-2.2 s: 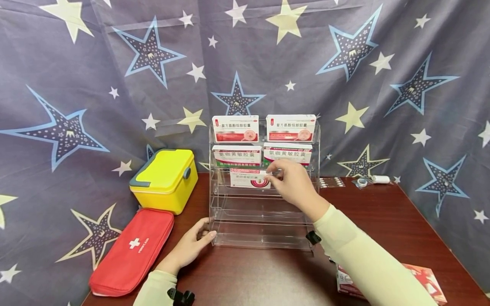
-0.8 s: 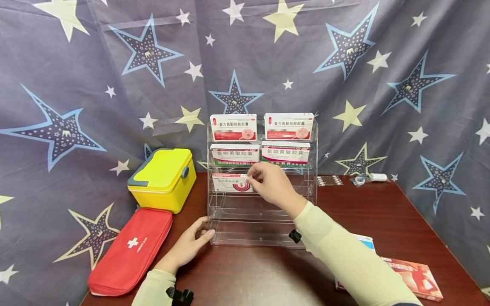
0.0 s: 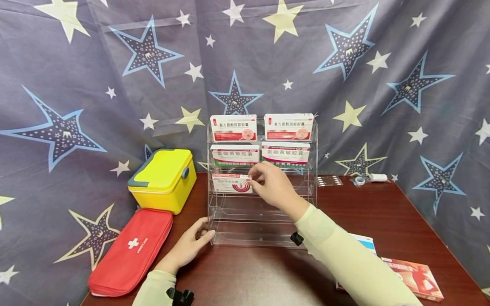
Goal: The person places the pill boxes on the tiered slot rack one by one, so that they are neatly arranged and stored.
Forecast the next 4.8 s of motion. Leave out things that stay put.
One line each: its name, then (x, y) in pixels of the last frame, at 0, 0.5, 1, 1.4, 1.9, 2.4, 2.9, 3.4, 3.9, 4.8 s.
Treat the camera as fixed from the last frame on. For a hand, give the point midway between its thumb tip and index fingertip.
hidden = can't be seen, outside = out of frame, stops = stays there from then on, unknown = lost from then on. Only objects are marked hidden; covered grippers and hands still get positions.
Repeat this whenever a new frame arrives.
blue and white pill box: (364, 243) (364, 243) (364, 243) (364, 243) (364, 243) (356, 247) (356, 244) (355, 240) (366, 200) (285, 168)
right hand: (245, 180) (309, 190) (355, 219) (357, 230) (358, 238) (359, 245) (360, 237) (362, 229) (383, 199) (301, 164)

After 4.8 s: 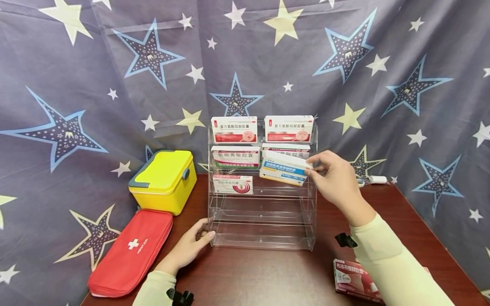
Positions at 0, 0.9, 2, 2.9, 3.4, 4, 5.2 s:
blue and white pill box: (286, 168) (284, 181) stops
red pill box: (408, 278) (408, 278) hidden (409, 280) (404, 265) (397, 254) (369, 200)
right hand: (301, 165) (296, 175) (308, 176) (401, 267) (398, 257) (399, 245) (383, 207)

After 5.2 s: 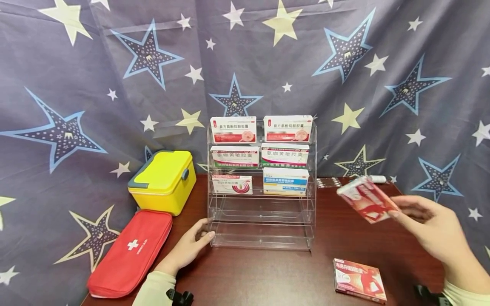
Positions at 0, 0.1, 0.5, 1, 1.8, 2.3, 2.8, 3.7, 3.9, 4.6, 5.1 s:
red pill box: (368, 200) (346, 196) (273, 200) (243, 204) (232, 208) stops
red pill box: (360, 281) (360, 281) (360, 281) (360, 281) (360, 281) (360, 281) (360, 281) (360, 281) (360, 280) (358, 271) (357, 271)
right hand: (382, 207) (360, 201) (284, 199) (250, 202) (240, 204) (240, 204) (246, 203) (342, 246) (352, 259) (355, 262) (356, 264)

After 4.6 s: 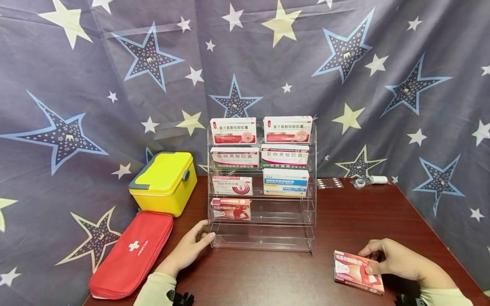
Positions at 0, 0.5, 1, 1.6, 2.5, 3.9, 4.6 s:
red pill box: (358, 272) (357, 272) (356, 269) (355, 263) (333, 189) (287, 202) (285, 211)
right hand: (356, 263) (357, 265) (357, 261) (358, 252) (347, 192) (296, 199) (295, 207)

